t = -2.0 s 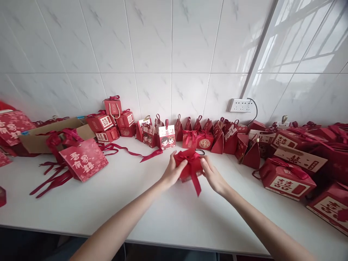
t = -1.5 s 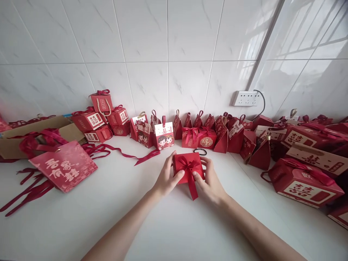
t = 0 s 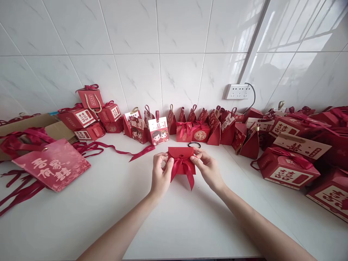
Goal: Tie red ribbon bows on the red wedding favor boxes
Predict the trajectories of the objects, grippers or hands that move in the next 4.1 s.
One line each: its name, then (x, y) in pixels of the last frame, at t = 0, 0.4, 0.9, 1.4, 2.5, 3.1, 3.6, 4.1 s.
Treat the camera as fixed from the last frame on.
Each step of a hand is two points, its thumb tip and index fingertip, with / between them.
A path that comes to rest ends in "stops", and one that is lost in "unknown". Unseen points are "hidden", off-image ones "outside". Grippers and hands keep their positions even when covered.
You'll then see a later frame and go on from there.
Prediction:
red favor box with gold emblem: (181, 162) (184, 164) (183, 162) (176, 162) (176, 167) (180, 174) stops
red satin ribbon: (182, 162) (183, 153) (183, 149) (178, 151) (176, 155) (175, 163) stops
left hand: (171, 158)/(169, 165) (177, 160)/(171, 159) (166, 154)/(163, 158) (131, 144)/(130, 152) (144, 146)/(146, 143) (163, 155)/(163, 164) (170, 174)/(167, 180) (173, 174)/(166, 177)
right hand: (191, 155)/(194, 164) (186, 163)/(192, 154) (196, 154)/(202, 161) (225, 138)/(227, 147) (220, 142)/(218, 158) (191, 158)/(192, 157) (189, 160)/(189, 165) (188, 162)/(186, 164)

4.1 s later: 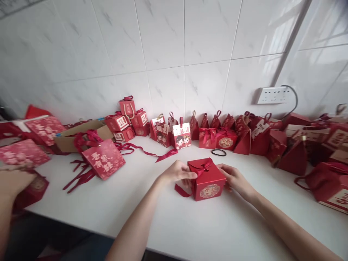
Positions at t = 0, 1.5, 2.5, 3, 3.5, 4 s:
red favor box with gold emblem: (206, 180) (204, 182) (206, 181) (207, 180) (203, 186) (199, 186)
red satin ribbon: (201, 168) (204, 170) (209, 139) (205, 166) (210, 189) (207, 186)
left hand: (199, 177)/(190, 180) (190, 171)/(183, 180) (204, 124)/(210, 117) (188, 115)/(189, 128) (201, 179)/(194, 171) (201, 183)/(193, 171)
right hand: (214, 168)/(210, 170) (225, 171)/(227, 175) (221, 117)/(222, 136) (276, 117)/(251, 160) (212, 168)/(203, 172) (209, 175)/(206, 174)

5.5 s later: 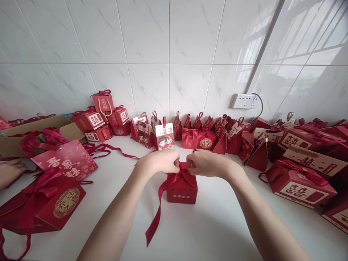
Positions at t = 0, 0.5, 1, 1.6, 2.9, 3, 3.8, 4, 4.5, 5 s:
red favor box with gold emblem: (182, 186) (183, 188) (182, 187) (182, 187) (178, 192) (179, 192) (204, 192) (202, 186) (204, 190) (202, 189)
red satin ribbon: (176, 175) (178, 181) (179, 177) (181, 175) (180, 157) (179, 158) (186, 161) (185, 163) (219, 162) (219, 163)
left hand: (173, 172)/(172, 173) (174, 173)/(173, 172) (173, 173)/(173, 172) (173, 172)/(171, 171) (185, 130)/(185, 133) (185, 129)/(184, 132) (175, 119)/(175, 129) (177, 125)/(178, 131) (193, 163)/(187, 165) (181, 170)/(176, 176)
right hand: (194, 170)/(197, 171) (190, 173)/(193, 175) (193, 171)/(196, 173) (190, 169)/(192, 171) (214, 159)/(213, 160) (214, 158)/(213, 159) (227, 115)/(225, 121) (236, 112)/(232, 120) (244, 106)/(243, 125) (254, 103)/(251, 126)

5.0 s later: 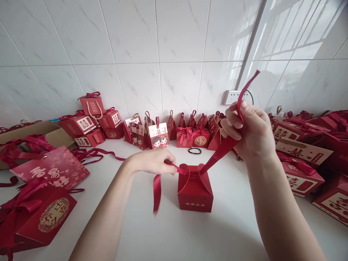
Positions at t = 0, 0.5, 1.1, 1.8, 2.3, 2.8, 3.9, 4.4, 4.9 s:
red favor box with gold emblem: (195, 189) (191, 198) (193, 197) (190, 198) (193, 203) (191, 204) (191, 207) (189, 210) (190, 213)
red satin ribbon: (212, 161) (210, 163) (183, 130) (194, 125) (196, 131) (190, 140) (191, 147) (193, 145) (192, 148)
left hand: (175, 171)/(170, 178) (175, 141)/(179, 152) (167, 130)/(176, 118) (197, 135)/(197, 128) (202, 140)/(201, 144) (185, 124)/(190, 130) (188, 143)/(188, 148) (188, 142)/(185, 152) (184, 138)/(189, 145)
right hand: (240, 98)/(240, 121) (230, 103)/(233, 124) (197, 119)/(196, 134) (204, 118)/(199, 128) (203, 126)/(202, 134) (208, 139)/(209, 147) (197, 145)/(190, 131) (203, 137)/(191, 132) (197, 150)/(188, 147)

